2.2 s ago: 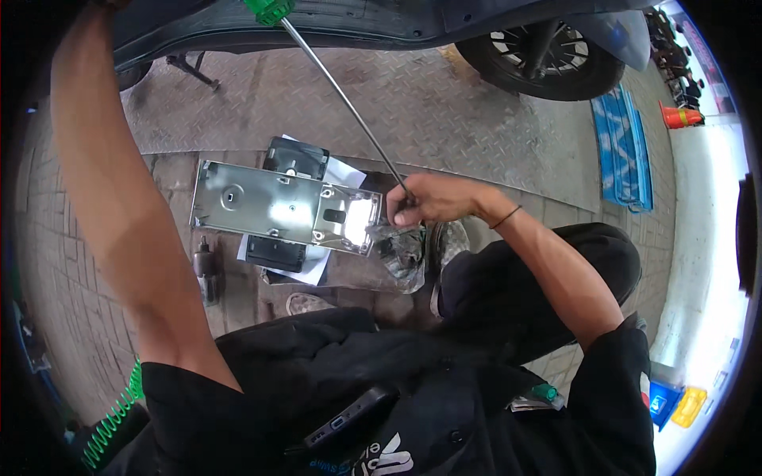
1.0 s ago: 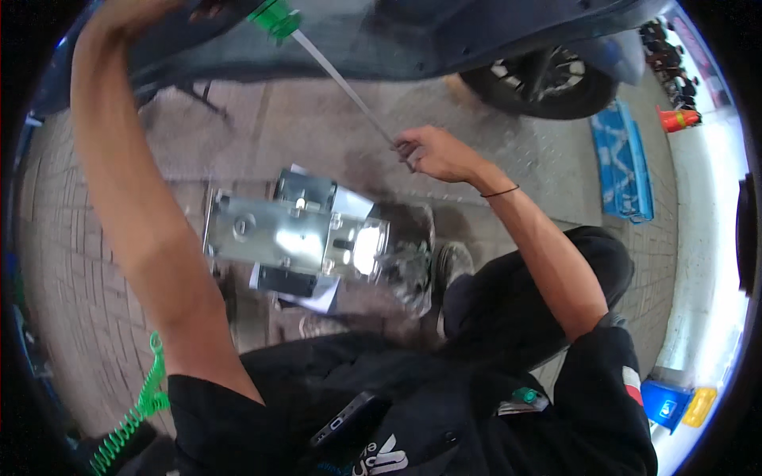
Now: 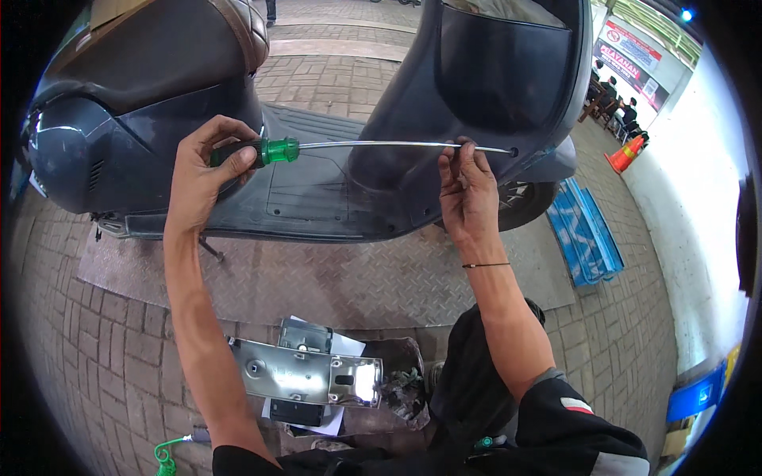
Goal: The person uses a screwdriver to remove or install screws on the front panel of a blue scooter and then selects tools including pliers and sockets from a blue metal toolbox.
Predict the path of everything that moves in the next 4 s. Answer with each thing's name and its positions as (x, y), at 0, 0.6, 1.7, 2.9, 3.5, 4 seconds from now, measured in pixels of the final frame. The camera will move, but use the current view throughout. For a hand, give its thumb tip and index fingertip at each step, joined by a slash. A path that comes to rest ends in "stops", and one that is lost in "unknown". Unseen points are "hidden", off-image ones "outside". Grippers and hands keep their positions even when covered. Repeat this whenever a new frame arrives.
long screwdriver with green and black handle: (355, 143) (362, 142) (371, 143) (369, 141) (362, 136) (355, 127)
left hand: (259, 149)/(254, 138) (266, 160)/(258, 133) (260, 136)/(258, 137) (255, 127)/(253, 140) (249, 123)/(257, 132) (242, 108)/(249, 131)
right hand: (475, 146)/(461, 142) (478, 146)/(465, 143) (284, 148)/(296, 137) (296, 142)/(304, 134) (303, 127)/(312, 124) (310, 126)/(317, 117)

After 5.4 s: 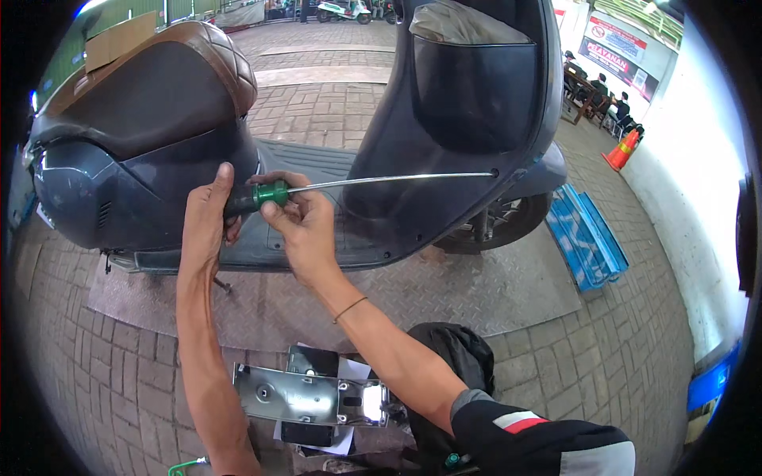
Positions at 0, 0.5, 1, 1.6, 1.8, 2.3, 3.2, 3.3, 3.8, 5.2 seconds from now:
long screwdriver with green and black handle: (350, 181) (349, 189) (351, 186) (357, 190) (366, 190) (353, 177) (361, 181) (362, 180) (350, 190) (330, 30)
left hand: (236, 174)/(248, 200) (227, 184)/(241, 213) (220, 178)/(230, 231) (225, 175)/(235, 211) (242, 186)/(248, 193) (242, 189)/(237, 157) (238, 167)/(232, 181) (238, 164)/(232, 182) (216, 168)/(209, 189) (180, 74)/(180, 94)
right hand: (266, 191)/(276, 184) (273, 197)/(283, 184) (334, 183)/(338, 166) (373, 170)/(375, 169) (371, 176)/(373, 178) (381, 166)/(382, 167) (483, 182)/(473, 164) (483, 179)/(474, 163) (480, 189)/(472, 180) outside

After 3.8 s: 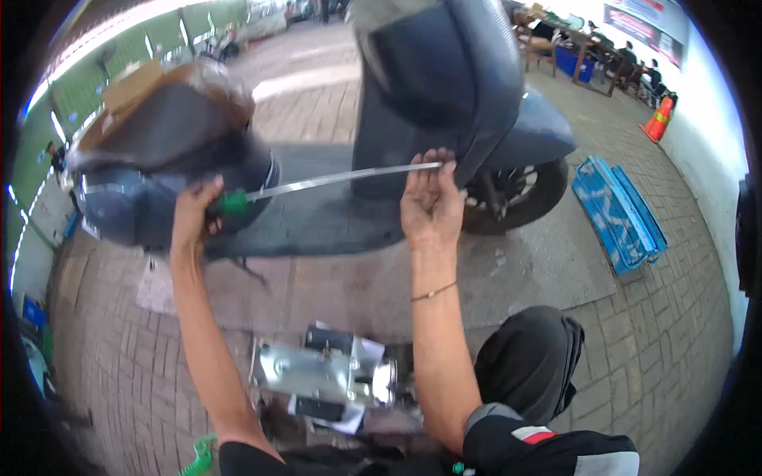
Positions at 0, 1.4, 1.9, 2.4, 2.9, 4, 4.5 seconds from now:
long screwdriver with green and black handle: (319, 181) (261, 61) (273, 57) (248, 64) (228, 35) outside outside
left hand: (215, 177)/(214, 194) (170, 117)/(175, 129) (186, 131)/(203, 153) (179, 185)/(175, 159) (154, 105)/(152, 95) (179, 58)/(171, 47) (174, 57)/(167, 46)
right hand: (449, 165)/(442, 158) (325, 6)/(325, 3) (286, 25)/(277, 30) (265, 45)/(253, 50) outside outside outside

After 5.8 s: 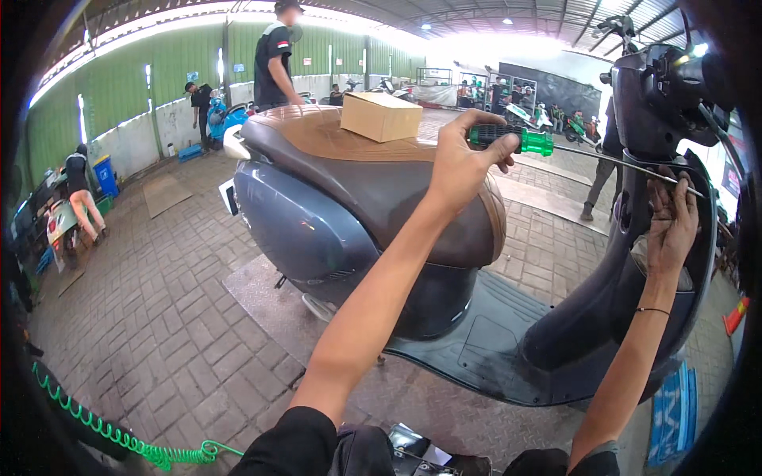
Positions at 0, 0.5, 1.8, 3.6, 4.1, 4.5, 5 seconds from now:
long screwdriver with green and black handle: (599, 156) (598, 153) (598, 146) (593, 145) stops
left hand: (519, 140)/(509, 128) (500, 133)/(497, 117) (473, 82)/(482, 100) (466, 95)/(478, 98) (474, 77)/(473, 113) (468, 91)/(478, 88) (471, 87)/(483, 106)
right hand: (682, 184)/(675, 174) (571, 166)/(575, 132) (511, 104)/(525, 93) (524, 94)/(527, 101) (519, 106)/(526, 99) (519, 91)/(528, 102) (518, 98)/(527, 106)

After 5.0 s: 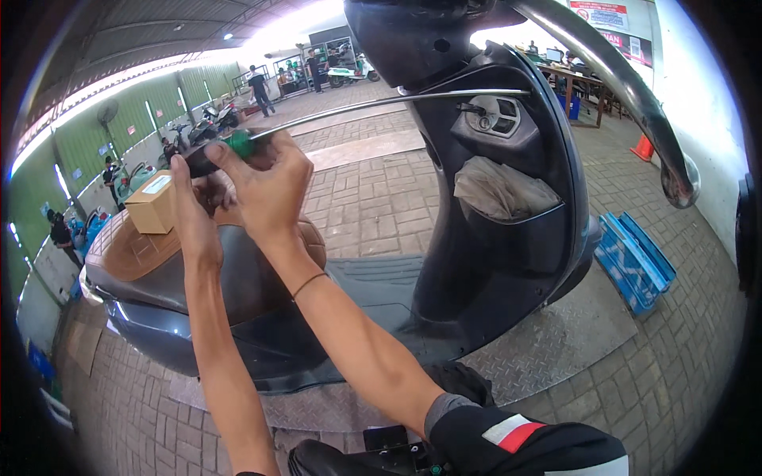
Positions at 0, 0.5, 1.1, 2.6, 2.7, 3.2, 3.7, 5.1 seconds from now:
long screwdriver with green and black handle: (344, 108) (347, 119) (345, 111) (346, 106) (344, 110) (351, 109) (338, 107) (327, 112)
left hand: (183, 157)/(210, 159) (179, 157)/(201, 157) (175, 159)/(196, 155) (182, 166)/(199, 155) (180, 163)/(198, 151) (187, 138)/(211, 141) (191, 149)/(206, 135) (182, 136)/(201, 171)
right hand: (212, 147)/(238, 137) (215, 167)/(233, 143) (213, 163)/(227, 132) (210, 141)/(239, 123) (214, 151)/(231, 122) (221, 148)/(241, 136) (359, 88)/(345, 89) (367, 84)/(353, 93)

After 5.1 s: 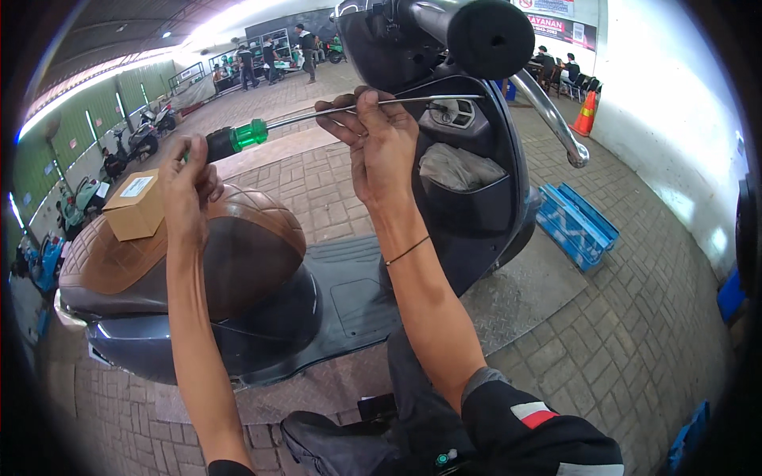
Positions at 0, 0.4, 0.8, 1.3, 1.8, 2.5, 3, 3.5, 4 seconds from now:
left hand: (195, 127)/(207, 162) (177, 122)/(201, 147) (185, 131)/(195, 133) (185, 134)/(203, 144) (197, 135)/(208, 147) (194, 122)/(211, 166) (194, 123)/(210, 163) (196, 127)/(216, 166) (210, 142)/(220, 166)
right hand: (372, 88)/(357, 95) (375, 85)/(361, 92) (378, 80)/(363, 90) (382, 87)/(367, 95) (384, 81)/(375, 87) (393, 83)/(379, 90) (398, 90)/(385, 86) (393, 97)/(384, 95) (390, 96)/(389, 98)

